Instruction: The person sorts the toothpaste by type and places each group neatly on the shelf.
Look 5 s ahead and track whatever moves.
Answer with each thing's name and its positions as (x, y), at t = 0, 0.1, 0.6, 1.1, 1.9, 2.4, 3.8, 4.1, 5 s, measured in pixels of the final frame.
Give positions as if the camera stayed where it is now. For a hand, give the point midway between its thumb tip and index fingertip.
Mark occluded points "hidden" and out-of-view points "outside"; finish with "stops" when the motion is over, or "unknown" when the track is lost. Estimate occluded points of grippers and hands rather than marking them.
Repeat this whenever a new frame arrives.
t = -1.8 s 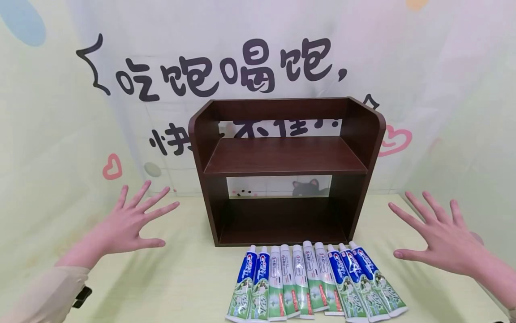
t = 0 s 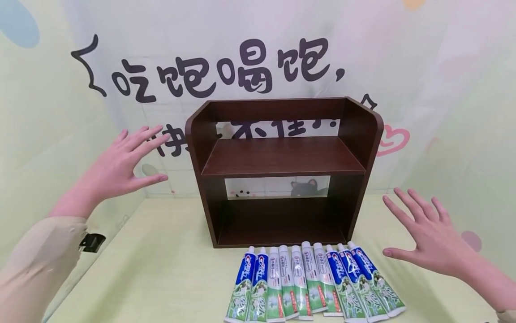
left hand: (160, 159) (161, 156) (167, 140) (180, 132) (186, 128) stops
right hand: (374, 225) (373, 226) (367, 232) (359, 238) (353, 242) (359, 243) (359, 257) (358, 260) (357, 263)

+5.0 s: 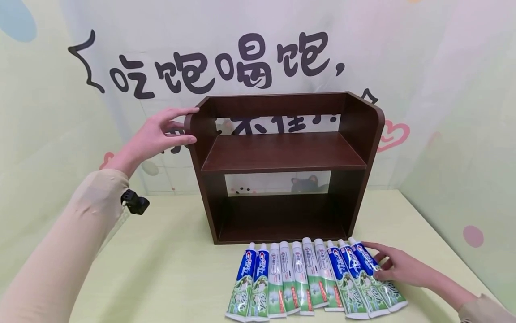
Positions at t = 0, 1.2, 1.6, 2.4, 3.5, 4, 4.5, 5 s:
blue and green Crest toothpaste tube: (377, 275) (377, 276) (377, 276) (376, 267) (341, 249) (326, 228) (311, 215) (300, 197)
right hand: (357, 259) (355, 257) (355, 257) (356, 249) (324, 232) (311, 214) (298, 201) (289, 184)

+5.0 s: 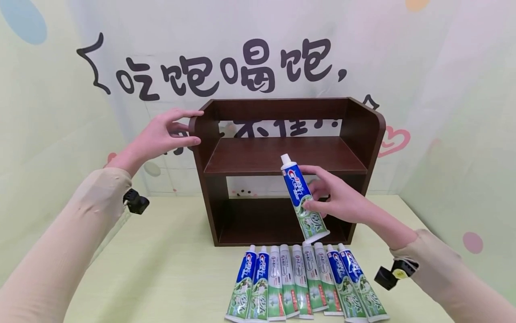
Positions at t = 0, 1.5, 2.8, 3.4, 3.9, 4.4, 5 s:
blue and green Crest toothpaste tube: (302, 199) (255, 142) (220, 143) (219, 146) (218, 147) stops
right hand: (291, 187) (248, 132) (218, 136) (216, 140) (213, 147) (213, 150) (215, 153)

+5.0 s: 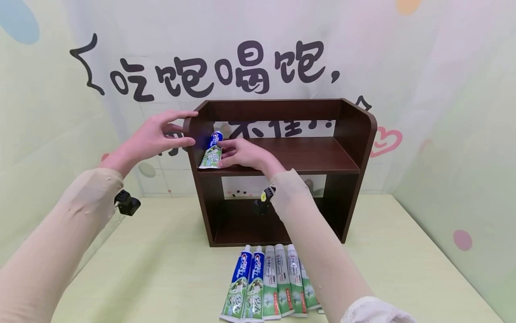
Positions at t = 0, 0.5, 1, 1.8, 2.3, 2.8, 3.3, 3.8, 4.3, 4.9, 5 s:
right hand: (210, 153) (209, 154) (209, 154) (210, 155) (219, 150) (249, 154) (283, 178) (303, 194) (311, 208) (321, 221) (323, 223)

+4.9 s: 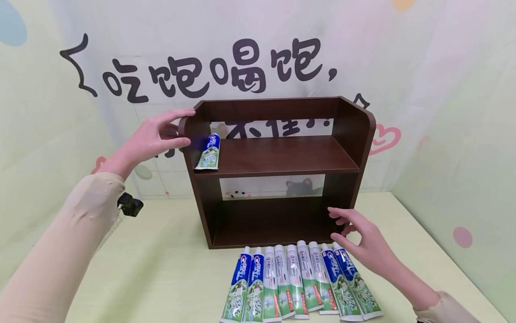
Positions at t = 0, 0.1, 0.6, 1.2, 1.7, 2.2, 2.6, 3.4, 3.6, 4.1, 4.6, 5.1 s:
right hand: (321, 222) (323, 224) (332, 233) (335, 240) (336, 244) (338, 249) (339, 256) (335, 264) (335, 264) (335, 265) (337, 267) (339, 267)

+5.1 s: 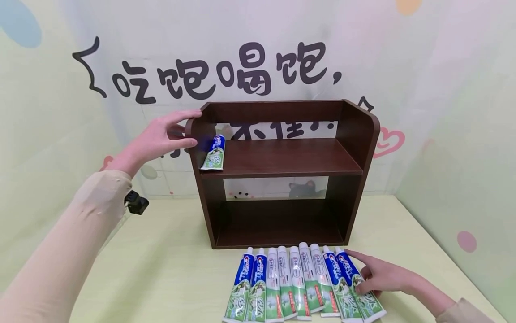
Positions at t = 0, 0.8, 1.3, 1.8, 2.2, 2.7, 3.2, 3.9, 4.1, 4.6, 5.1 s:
blue and green Crest toothpaste tube: (357, 284) (357, 283) (351, 274) (338, 263) (327, 248) (311, 218) (290, 184) (268, 149) (262, 144) (253, 137) (250, 131)
right hand: (341, 268) (343, 267) (337, 256) (326, 245) (316, 231) (301, 205) (282, 173) (262, 140) (256, 136) (247, 130) (244, 124)

